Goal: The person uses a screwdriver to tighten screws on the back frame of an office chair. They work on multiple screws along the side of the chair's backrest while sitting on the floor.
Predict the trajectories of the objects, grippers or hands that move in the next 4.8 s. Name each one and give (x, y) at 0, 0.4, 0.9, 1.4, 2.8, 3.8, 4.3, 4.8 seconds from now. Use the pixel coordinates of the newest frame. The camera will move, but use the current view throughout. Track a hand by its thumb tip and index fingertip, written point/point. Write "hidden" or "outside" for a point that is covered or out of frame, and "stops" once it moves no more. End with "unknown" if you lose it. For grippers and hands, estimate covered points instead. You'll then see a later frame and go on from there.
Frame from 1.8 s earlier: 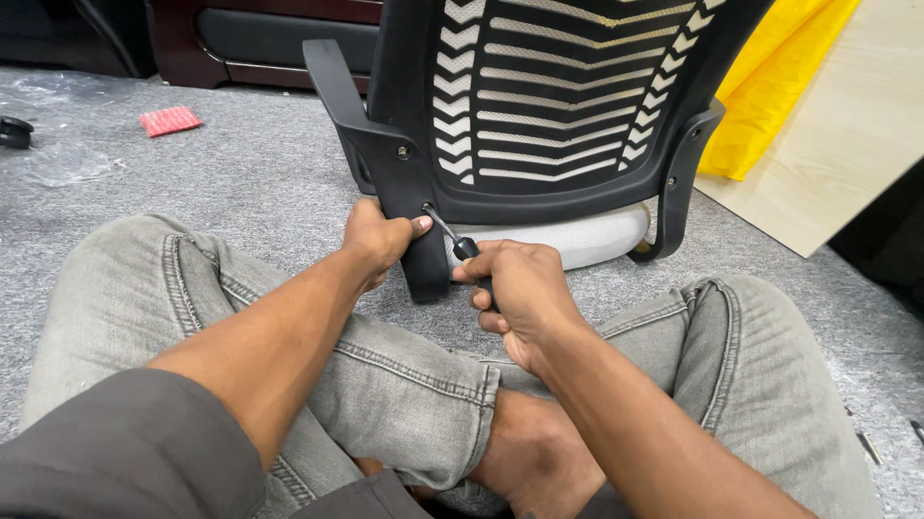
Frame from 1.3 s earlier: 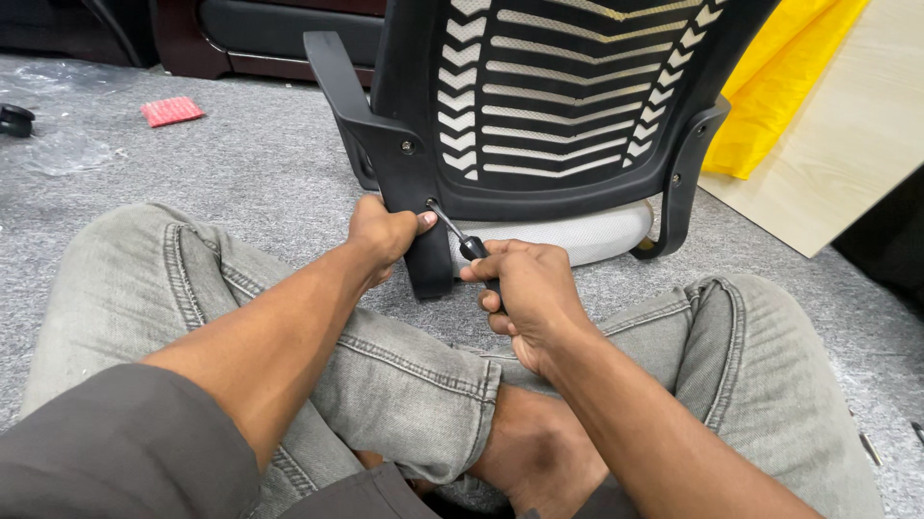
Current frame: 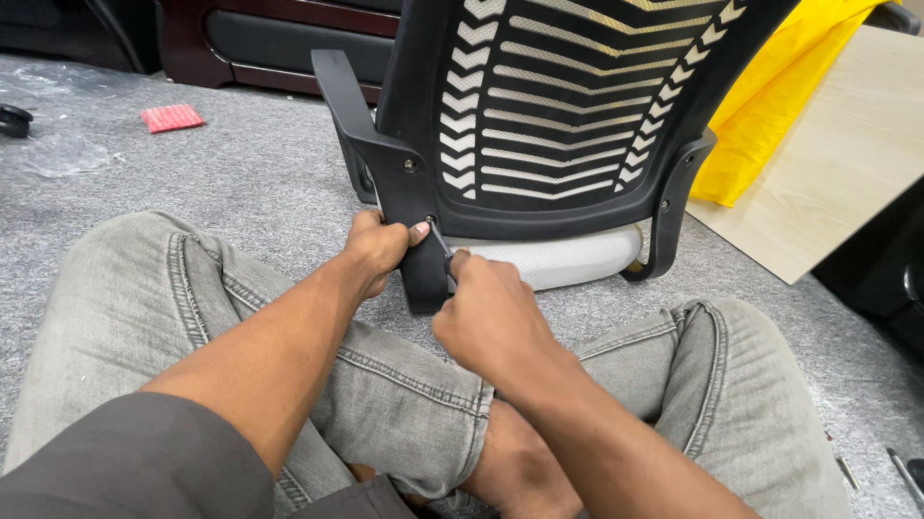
black-handled screwdriver: (450, 259) (471, 262) (462, 267) (466, 266) (445, 261) (447, 257) (471, 252) (453, 263)
right hand: (460, 305)/(459, 278) (478, 282)/(465, 266) (475, 306)/(476, 259) (473, 295)/(471, 278) (454, 301)/(463, 257) (447, 297)/(455, 268) (484, 258)/(475, 257) (479, 312)/(460, 246)

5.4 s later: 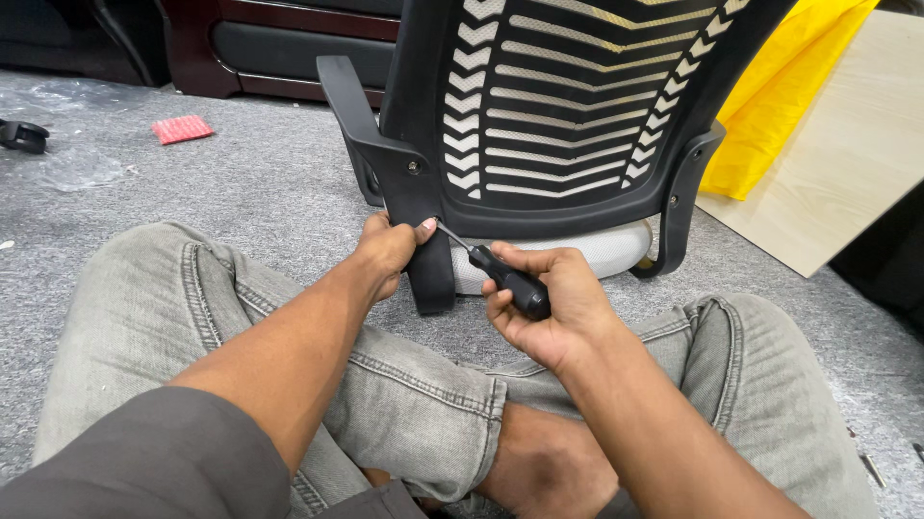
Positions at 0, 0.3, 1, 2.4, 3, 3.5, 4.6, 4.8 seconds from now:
black-handled screwdriver: (494, 268) (476, 261) (486, 263) (469, 266) (492, 259) (468, 268) (472, 264) (465, 267)
right hand: (509, 255)/(495, 253) (490, 266)/(476, 262) (499, 267)/(474, 256) (486, 311)/(482, 293) (520, 271)/(491, 267) (493, 316)/(477, 247) (474, 279)/(460, 277) (455, 300)/(450, 299)

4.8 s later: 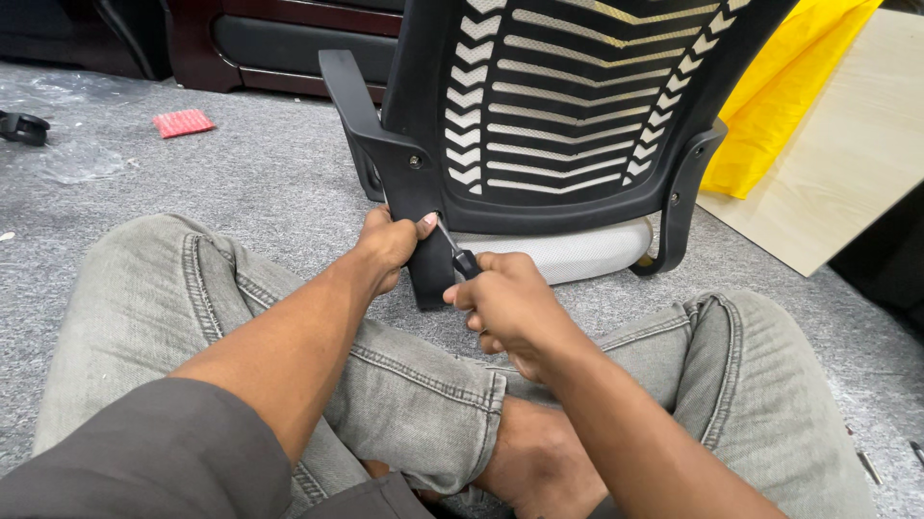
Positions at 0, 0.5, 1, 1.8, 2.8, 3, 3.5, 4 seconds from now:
right hand: (455, 295)/(450, 294) (496, 259)/(477, 259) (469, 310)/(461, 262) (491, 273)/(472, 273) (474, 281)/(475, 281) (482, 317)/(482, 273) (493, 266)/(483, 266) (501, 308)/(484, 248)

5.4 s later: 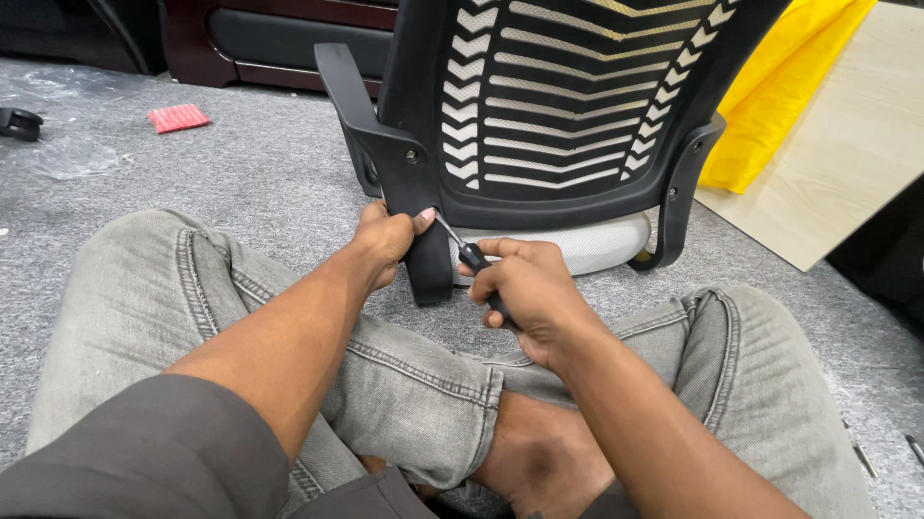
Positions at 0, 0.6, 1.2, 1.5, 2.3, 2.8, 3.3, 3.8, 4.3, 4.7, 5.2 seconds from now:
right hand: (478, 290)/(461, 259) (486, 267)/(467, 251) (474, 302)/(464, 257) (493, 252)/(465, 243) (480, 280)/(455, 266) (497, 288)/(469, 248) (478, 307)/(463, 250) (487, 261)/(475, 268) (479, 275)/(476, 261) (485, 248)/(480, 248) (473, 305)/(456, 258)

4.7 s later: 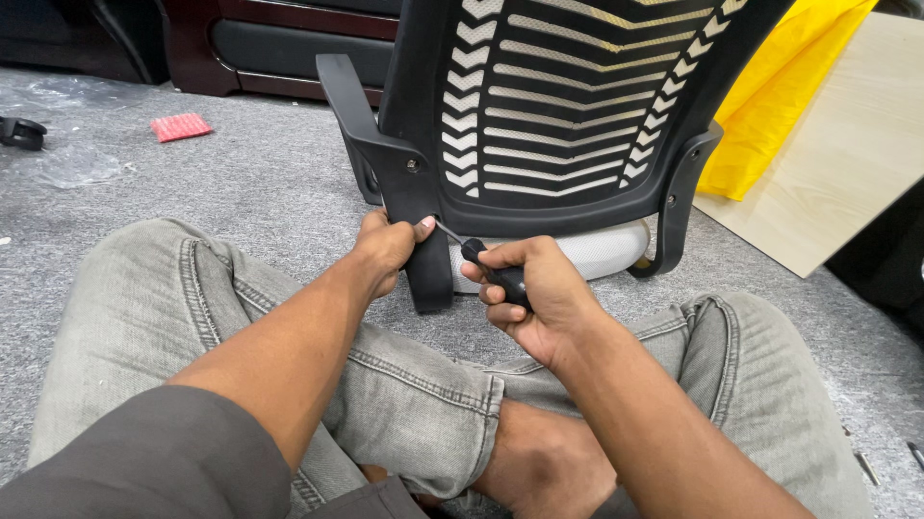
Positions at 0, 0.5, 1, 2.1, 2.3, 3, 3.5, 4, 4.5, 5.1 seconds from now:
black-handled screwdriver: (475, 252) (459, 265) (482, 259) (479, 255) (468, 264) (478, 255) (469, 261) (476, 261) (462, 264) (475, 270)
right hand: (486, 254)/(481, 254) (475, 310)/(457, 264) (501, 265)/(480, 255) (499, 265)/(473, 261) (479, 298)/(473, 260) (478, 275)/(472, 251) (494, 307)/(472, 239) (481, 275)/(463, 274) (473, 306)/(473, 295) (481, 269)/(471, 279)

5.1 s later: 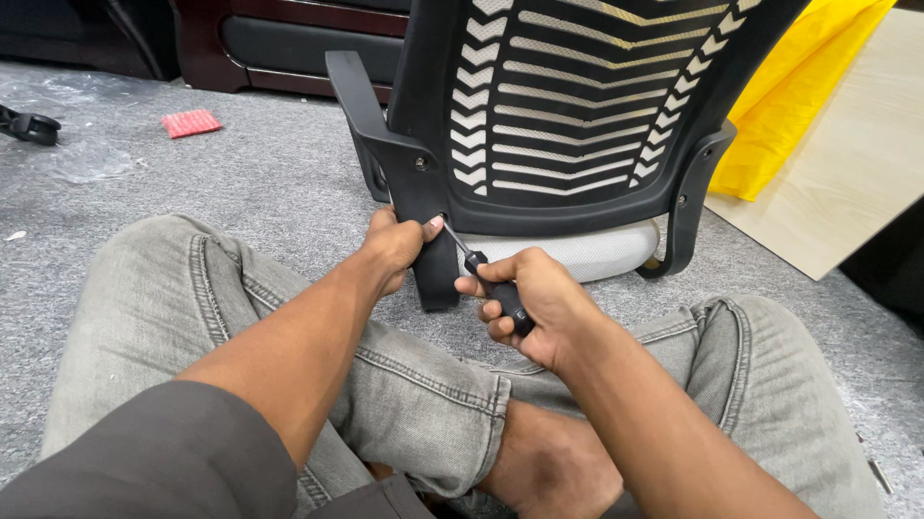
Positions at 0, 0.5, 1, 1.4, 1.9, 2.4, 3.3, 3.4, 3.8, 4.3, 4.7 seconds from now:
black-handled screwdriver: (482, 270) (478, 266) (483, 262) (479, 261) (492, 259) (480, 258) (468, 257) (468, 260) (491, 259) (461, 260) (488, 270)
right hand: (488, 269)/(478, 278) (483, 297)/(476, 300) (489, 263)/(483, 272) (496, 298)/(494, 261) (498, 271)/(478, 258) (503, 300)/(492, 254) (484, 309)/(485, 281) (483, 307)/(481, 266) (506, 257)/(484, 251) (471, 304)/(470, 266) (502, 266)/(477, 270)

